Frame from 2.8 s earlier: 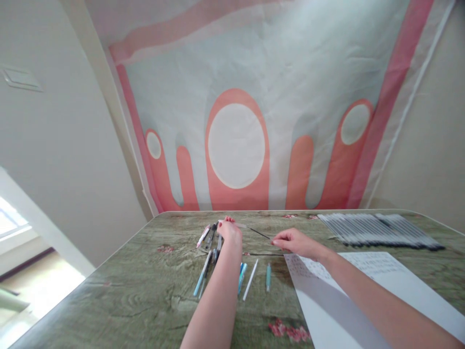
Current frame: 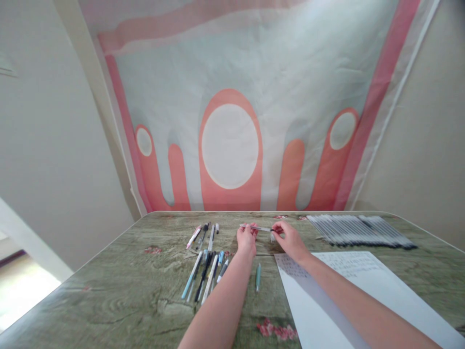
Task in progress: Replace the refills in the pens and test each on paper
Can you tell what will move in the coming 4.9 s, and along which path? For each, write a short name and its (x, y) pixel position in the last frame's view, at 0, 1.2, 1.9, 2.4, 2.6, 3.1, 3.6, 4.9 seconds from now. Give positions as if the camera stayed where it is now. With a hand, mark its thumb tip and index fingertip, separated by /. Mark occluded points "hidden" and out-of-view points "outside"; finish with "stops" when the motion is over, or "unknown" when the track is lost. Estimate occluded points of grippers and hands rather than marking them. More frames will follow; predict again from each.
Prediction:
clear pen with dark end: (254, 228) (256, 225) (258, 225) (257, 224) (257, 224) (258, 224) (258, 223) (262, 221)
left hand: (249, 225)/(247, 225) (249, 221)/(247, 220) (250, 220)/(250, 220) (250, 219)/(249, 221) (249, 219)/(248, 223) (250, 219)/(250, 222) (252, 218)/(251, 219) (254, 218)/(252, 216)
right hand: (275, 232)/(273, 230) (275, 230)/(272, 229) (275, 229)/(275, 237) (276, 229)/(272, 230) (275, 230)/(272, 228) (276, 228)/(274, 237) (277, 226)/(276, 233) (279, 223)/(279, 230)

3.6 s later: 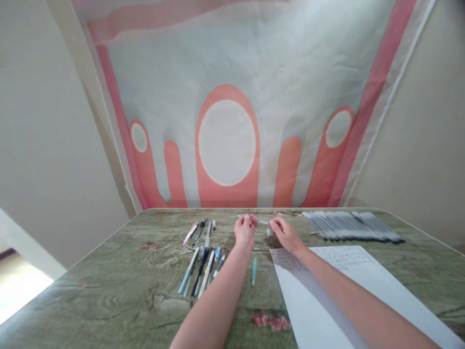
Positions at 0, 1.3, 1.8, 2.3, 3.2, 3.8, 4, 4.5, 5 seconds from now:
clear pen with dark end: (254, 220) (258, 218) (259, 215) (260, 214) (376, 249) stops
left hand: (248, 215)/(247, 216) (251, 215)/(249, 213) (252, 212)/(250, 210) (253, 212)/(253, 210) (346, 310)/(350, 293) (346, 309)/(352, 290) stops
right hand: (273, 223)/(272, 230) (275, 219)/(275, 227) (278, 216)/(278, 227) (276, 215)/(272, 216) (349, 244)/(350, 248) (353, 254)/(357, 259) stops

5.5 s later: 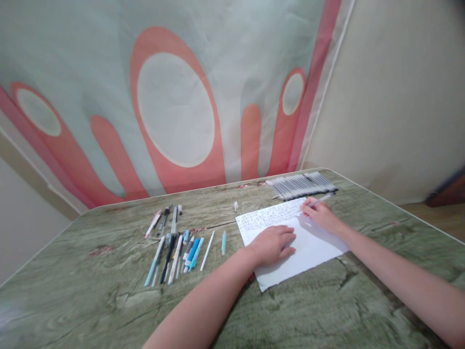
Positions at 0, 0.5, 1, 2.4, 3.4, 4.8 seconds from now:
clear pen with dark end: (318, 202) (320, 201) (304, 205) (266, 217) (266, 219) (265, 220)
left hand: (296, 252)/(300, 238) (246, 204)/(248, 203) (245, 202)/(242, 201) (243, 203)/(246, 208) stops
right hand: (302, 206)/(305, 210) (302, 206)/(306, 209) (287, 212)/(290, 216) (255, 211)/(252, 207) stops

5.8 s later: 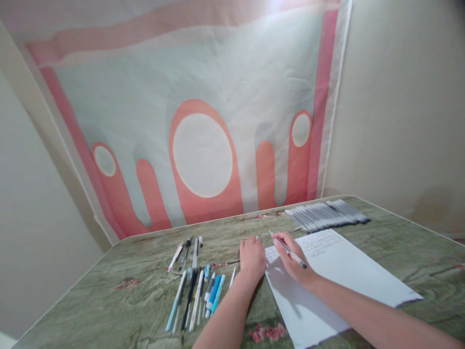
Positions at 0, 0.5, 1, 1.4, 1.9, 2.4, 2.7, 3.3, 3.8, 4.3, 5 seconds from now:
clear pen with dark end: (289, 250) (286, 252) (279, 253) (279, 254) (282, 254) (283, 256) (285, 256) (264, 244) (300, 226) hidden hidden
small clear pen cap: (257, 238) (258, 231) (258, 236) (261, 238) (264, 236) (265, 236) (266, 237) (246, 234) hidden hidden hidden
left hand: (262, 245)/(262, 243) (259, 233)/(256, 227) (254, 232)/(253, 231) (258, 231)/(258, 232) (259, 231)/(262, 231) (260, 231)/(264, 230) (260, 231)/(265, 231) (246, 232)/(242, 228) (320, 284)/(310, 257) (354, 329)/(333, 285) (277, 264)/(278, 253)
right hand: (278, 242)/(274, 239) (278, 247)/(270, 240) (273, 252)/(269, 248) (273, 253)/(269, 248) (275, 251)/(270, 248) (277, 253)/(272, 250) (278, 254)/(272, 251) (272, 249)/(269, 247) (299, 226)/(299, 226) (299, 225)/(301, 224) (288, 233)/(291, 234)

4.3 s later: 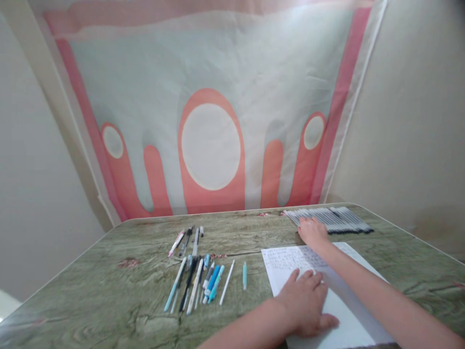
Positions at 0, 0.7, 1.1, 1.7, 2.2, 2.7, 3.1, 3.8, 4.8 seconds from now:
mint green pen barrel: (245, 275) (245, 275) (245, 275) (248, 268) (249, 271) (253, 261) (265, 248) (269, 246) (272, 241)
white refill: (227, 282) (227, 282) (227, 282) (230, 275) (235, 275) (243, 274) (255, 263) (258, 239) (264, 234)
mint green pen grip section: (212, 296) hidden hidden hidden (229, 279) hidden hidden (255, 257) (254, 243)
left hand: (350, 330)/(332, 287) (278, 261)/(279, 251) (232, 271)/(232, 269) (229, 286)/(225, 274) (229, 289)/(225, 280) (235, 288)/(234, 279) (241, 270)/(242, 264) (257, 244)/(259, 251) (252, 242)/(255, 247)
right hand: (301, 227)/(303, 225) (290, 233)/(293, 234) (257, 272)/(256, 273) (246, 271)/(247, 262) (246, 271)/(249, 270) (253, 262)/(250, 255) (266, 241)/(264, 237) (262, 235)/(260, 238) (272, 230)/(273, 232)

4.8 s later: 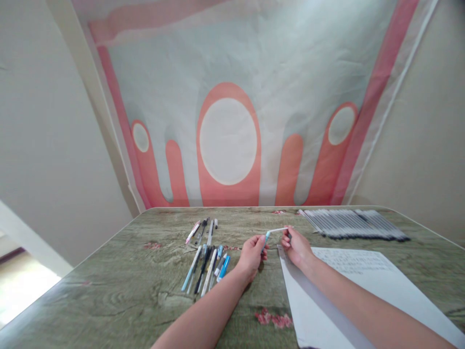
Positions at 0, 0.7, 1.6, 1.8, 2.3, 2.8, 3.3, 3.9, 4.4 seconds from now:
mint green pen barrel: (286, 238) hidden (293, 216) (292, 217) (292, 216) (288, 219) (280, 227) stops
left hand: (265, 237)/(267, 242) (270, 239)/(271, 244) (274, 244)/(272, 244) (274, 244)/(272, 244) (275, 245)/(274, 245) (275, 246)/(274, 245) (274, 245)/(273, 244) stops
right hand: (286, 226)/(287, 229) (279, 227)/(277, 232) (296, 211)/(301, 206) (294, 212)/(299, 206) (296, 210)/(300, 206) (289, 215)/(295, 207) (281, 222)/(286, 212) (278, 226)/(271, 225) (275, 229)/(276, 236)

